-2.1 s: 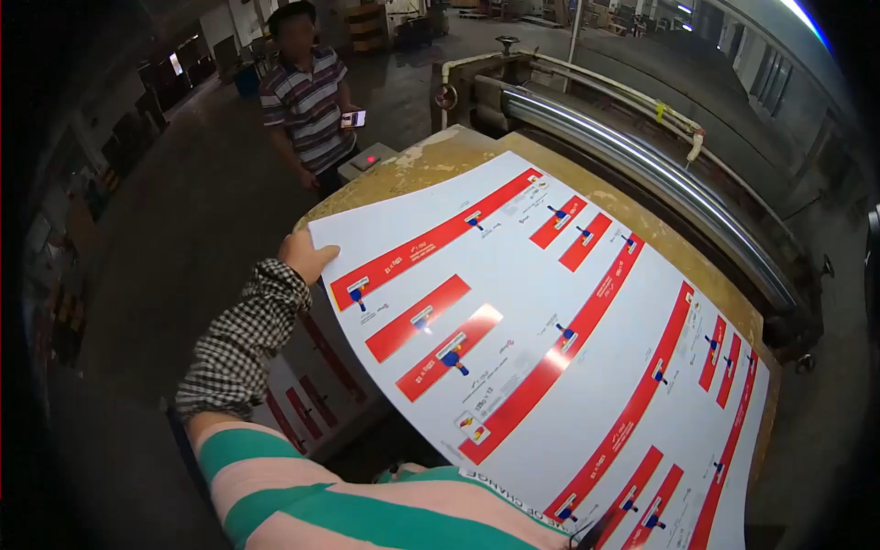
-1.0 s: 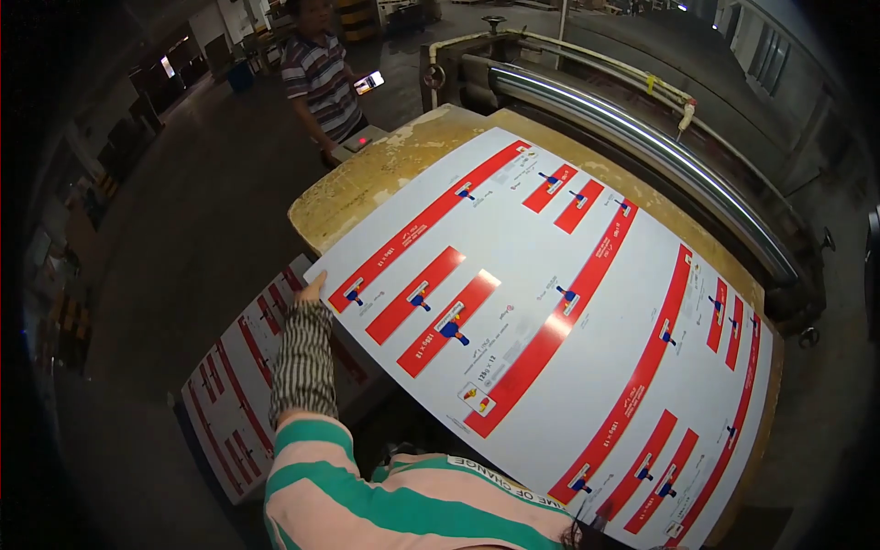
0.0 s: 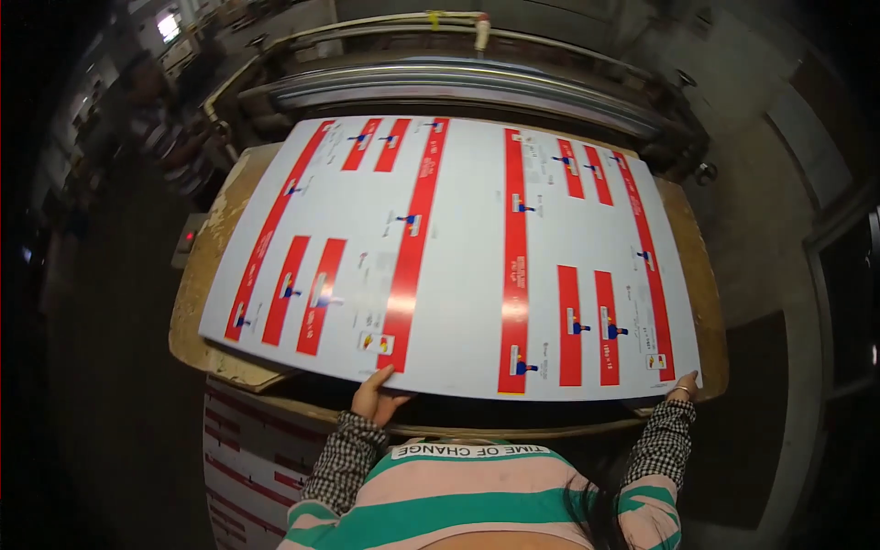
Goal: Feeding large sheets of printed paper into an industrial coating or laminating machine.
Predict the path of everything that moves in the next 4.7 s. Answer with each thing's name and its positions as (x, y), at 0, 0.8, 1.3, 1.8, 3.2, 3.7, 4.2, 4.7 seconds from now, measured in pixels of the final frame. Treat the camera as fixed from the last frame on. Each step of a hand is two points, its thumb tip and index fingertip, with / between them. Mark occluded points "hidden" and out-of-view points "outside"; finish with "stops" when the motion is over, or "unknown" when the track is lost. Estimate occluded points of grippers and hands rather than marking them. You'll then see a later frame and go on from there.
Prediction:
stack of red and white printed sheets: (461, 247) (464, 255) (474, 252) (454, 248) (425, 287) (442, 330) (442, 315) (414, 379)
red and white printed sheet: hidden hidden hidden hidden hidden (454, 265) (451, 194) hidden
left hand: (388, 370)/(396, 359) (392, 379)/(397, 370) (409, 369)/(412, 360) (405, 369)/(410, 364) (410, 389)/(415, 376) (399, 372)/(411, 363) (406, 379)/(410, 365) (402, 368)/(411, 361)
right hand: (693, 365)/(682, 382) (686, 367)/(677, 389) (699, 364)/(687, 386) (572, 307)/(587, 292) (459, 393)/(449, 364) (464, 385)/(463, 375) (454, 397)/(435, 352) (469, 385)/(461, 375)

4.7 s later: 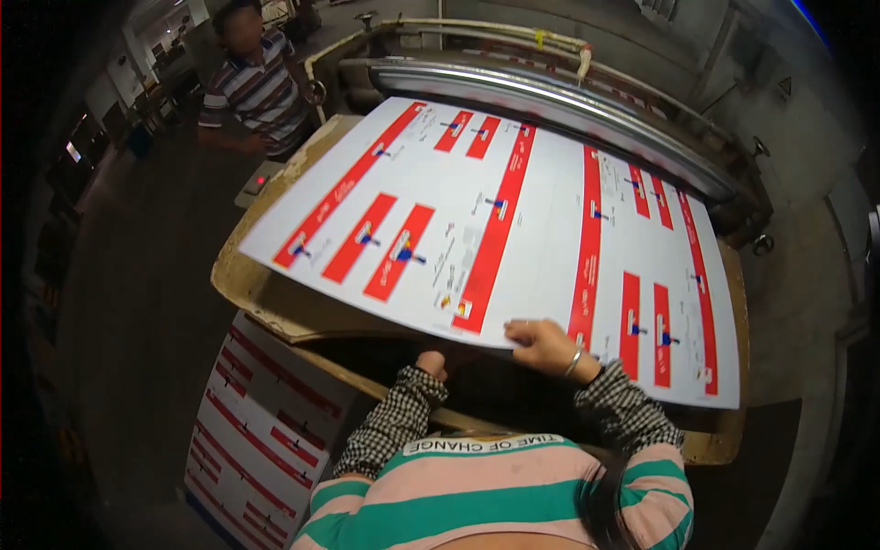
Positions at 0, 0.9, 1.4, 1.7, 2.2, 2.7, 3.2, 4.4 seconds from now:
stack of red and white printed sheets: (461, 344) (466, 305) (473, 333) (493, 261) (413, 322) (481, 282) (442, 297) (416, 316)
red and white printed sheet: (536, 227) (540, 123) hidden hidden hidden hidden hidden hidden
red and white printed sheet: hidden (527, 203) (538, 209) (533, 158) hidden hidden hidden hidden
red and white printed sheet: hidden hidden hidden hidden (511, 212) (527, 178) hidden hidden
right hand: (519, 350)/(514, 340) (524, 311)/(512, 307) (515, 328)/(517, 322) (495, 367)/(488, 314) (519, 334)/(510, 323) (508, 295)/(516, 280) (530, 307)/(517, 294) (522, 328)/(517, 317)

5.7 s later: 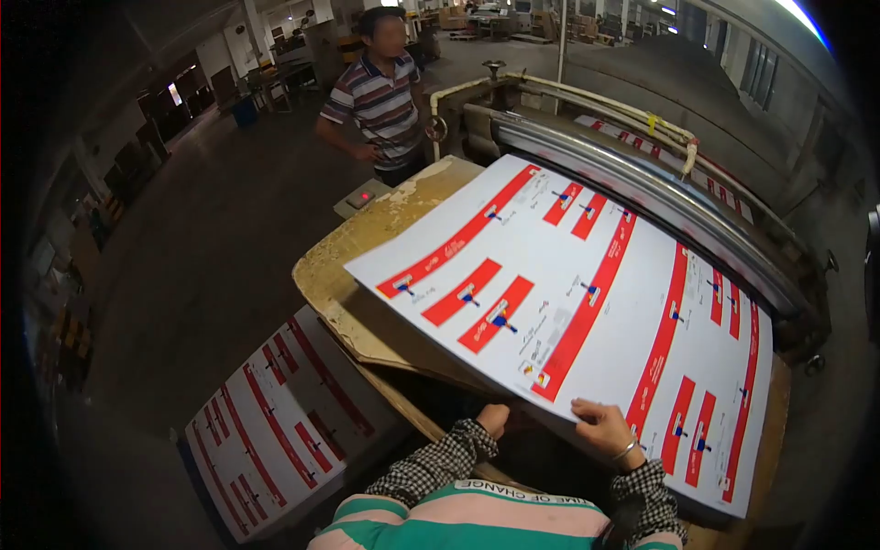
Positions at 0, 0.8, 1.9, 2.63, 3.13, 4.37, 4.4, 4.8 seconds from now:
stack of red and white printed sheets: (509, 392) (518, 391) (516, 387) (567, 367) (496, 392) (481, 389) (482, 388) (561, 347)
red and white printed sheet: (612, 302) (655, 233) hidden hidden hidden hidden hidden hidden
red and white printed sheet: hidden (611, 313) (653, 239) hidden hidden hidden hidden hidden
red and white printed sheet: hidden hidden (612, 314) (629, 275) hidden hidden hidden hidden
red and white printed sheet: hidden hidden hidden hidden hidden (612, 311) (612, 308) (628, 267)
left hand: (510, 414)/(516, 419) (524, 409)/(531, 403) (522, 403)/(530, 397) (521, 395)/(530, 396) (511, 397)/(516, 396) (510, 397)/(515, 394) (510, 397)/(515, 394) (522, 397)/(529, 397)
right hand: (581, 424)/(576, 409) (585, 415)/(579, 404) (584, 405)/(579, 400) (566, 395)/(575, 371) (578, 414)/(572, 400) (565, 427)/(564, 410) (563, 431)/(562, 413) (550, 403)/(560, 368)

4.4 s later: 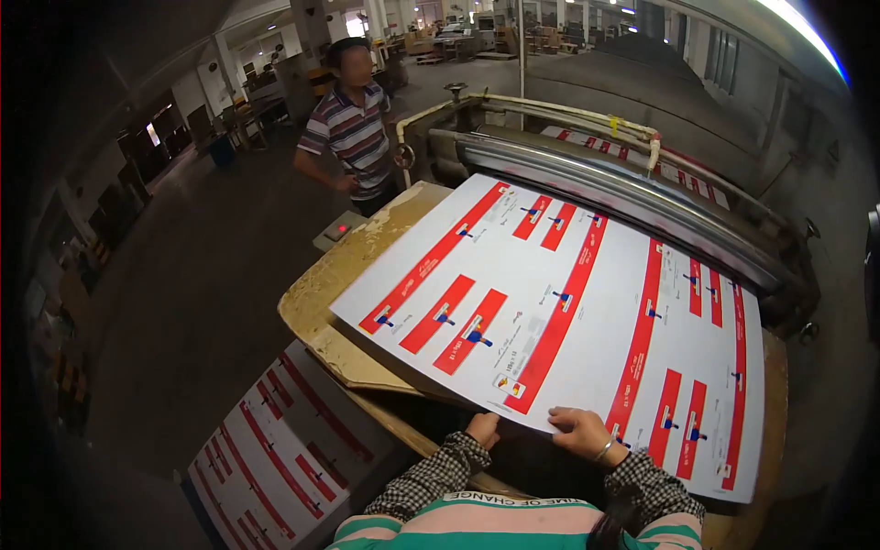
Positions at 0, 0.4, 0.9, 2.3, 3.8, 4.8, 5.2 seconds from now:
stack of red and white printed sheets: (474, 403) (548, 354) (489, 388) (494, 401) (568, 342) (574, 350) (528, 418)
red and white printed sheet: (591, 309) (606, 268) hidden hidden hidden hidden hidden
red and white printed sheet: hidden hidden hidden hidden (582, 343) (613, 258) hidden
right hand: (557, 435)/(554, 418) (543, 410)/(550, 375) (567, 410)/(559, 398) (565, 421)/(561, 410) (552, 429)/(552, 401) (541, 433)/(541, 397) (557, 422)/(552, 410)

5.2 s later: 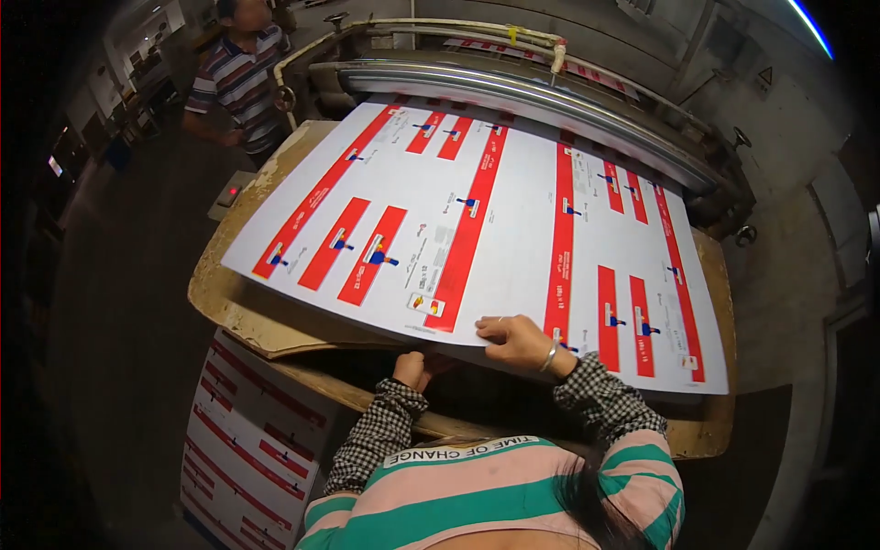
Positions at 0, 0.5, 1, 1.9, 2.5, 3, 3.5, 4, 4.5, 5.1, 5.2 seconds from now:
stack of red and white printed sheets: (461, 346) (495, 299) (448, 346) (456, 336) (481, 300) (429, 317) (465, 332) (421, 317) (448, 339) (431, 321) (421, 326)
red and white printed sheet: (509, 227) (523, 189) hidden hidden hidden hidden hidden hidden hidden hidden hidden
red and white printed sheet: hidden hidden (513, 226) (537, 144) hidden hidden hidden hidden hidden hidden hidden
red and white printed sheet: hidden hidden hidden (511, 229) (517, 187) hidden hidden hidden hidden hidden hidden
red and white printed sheet: hidden hidden hidden hidden hidden (494, 213) (504, 192) (527, 134) hidden hidden hidden
red and white printed sheet: hidden hidden hidden hidden hidden hidden hidden (501, 223) (509, 207) (529, 130) hidden
right hand: (491, 347)/(483, 334) (473, 319)/(478, 293) (488, 346)/(483, 334) (494, 334)/(487, 327) (494, 296)/(496, 286) (497, 329)/(488, 318) (492, 309)/(493, 296) (499, 325)/(489, 317) (495, 326)/(488, 321) (497, 315)/(494, 315) (494, 323)/(491, 319)

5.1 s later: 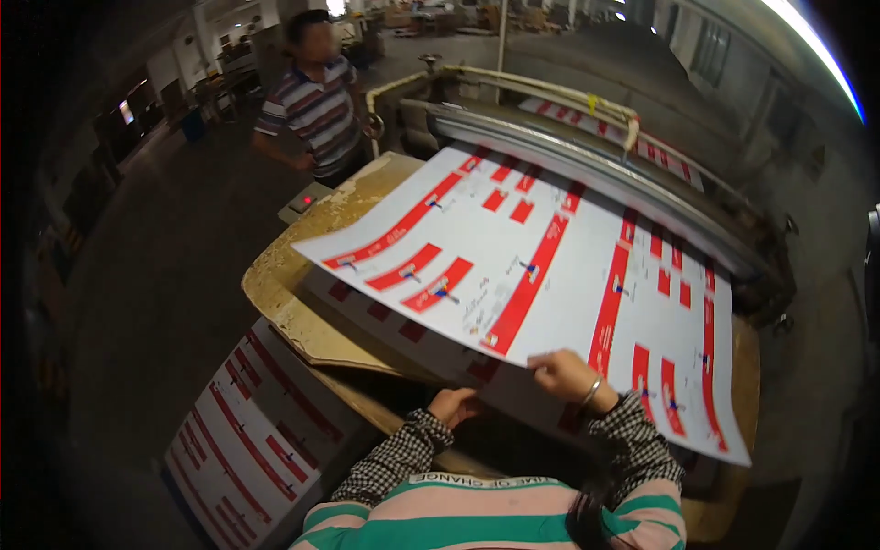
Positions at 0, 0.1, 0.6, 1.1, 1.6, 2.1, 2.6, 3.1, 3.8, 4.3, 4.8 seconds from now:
stack of red and white printed sheets: (474, 368) (463, 372) (491, 395) (482, 444) (455, 469) (455, 493) (422, 495) (505, 420) (445, 505) (426, 502) (461, 512)
red and white printed sheet: (564, 282) (563, 282) (553, 312) hidden hidden hidden hidden hidden hidden hidden hidden
red and white printed sheet: hidden hidden hidden (506, 413) (503, 405) (587, 316) hidden hidden hidden hidden hidden
red and white printed sheet: hidden hidden hidden hidden hidden (513, 434) (525, 433) (572, 332) hidden hidden hidden
red and white printed sheet: hidden hidden hidden hidden hidden hidden hidden hidden (530, 424) (531, 356) hidden
left hand: (477, 386)/(485, 382) (471, 384)/(480, 380) (465, 420)/(473, 416) (463, 466)/(466, 467) (450, 475)/(455, 460) (437, 500)/(446, 490) (425, 486)/(436, 477) (426, 496)/(435, 489) (425, 493)/(435, 485) (432, 512)/(440, 497) (437, 503)/(439, 495)
right hand: (538, 375)/(535, 375) (535, 381)/(533, 377) (519, 405)/(531, 385) (526, 499)/(518, 485) (503, 479)/(506, 465) (485, 517)/(485, 493) (482, 524)/(482, 508) (465, 522)/(471, 485) (488, 515)/(486, 504) (473, 533)/(472, 498) (484, 539)/(476, 525)

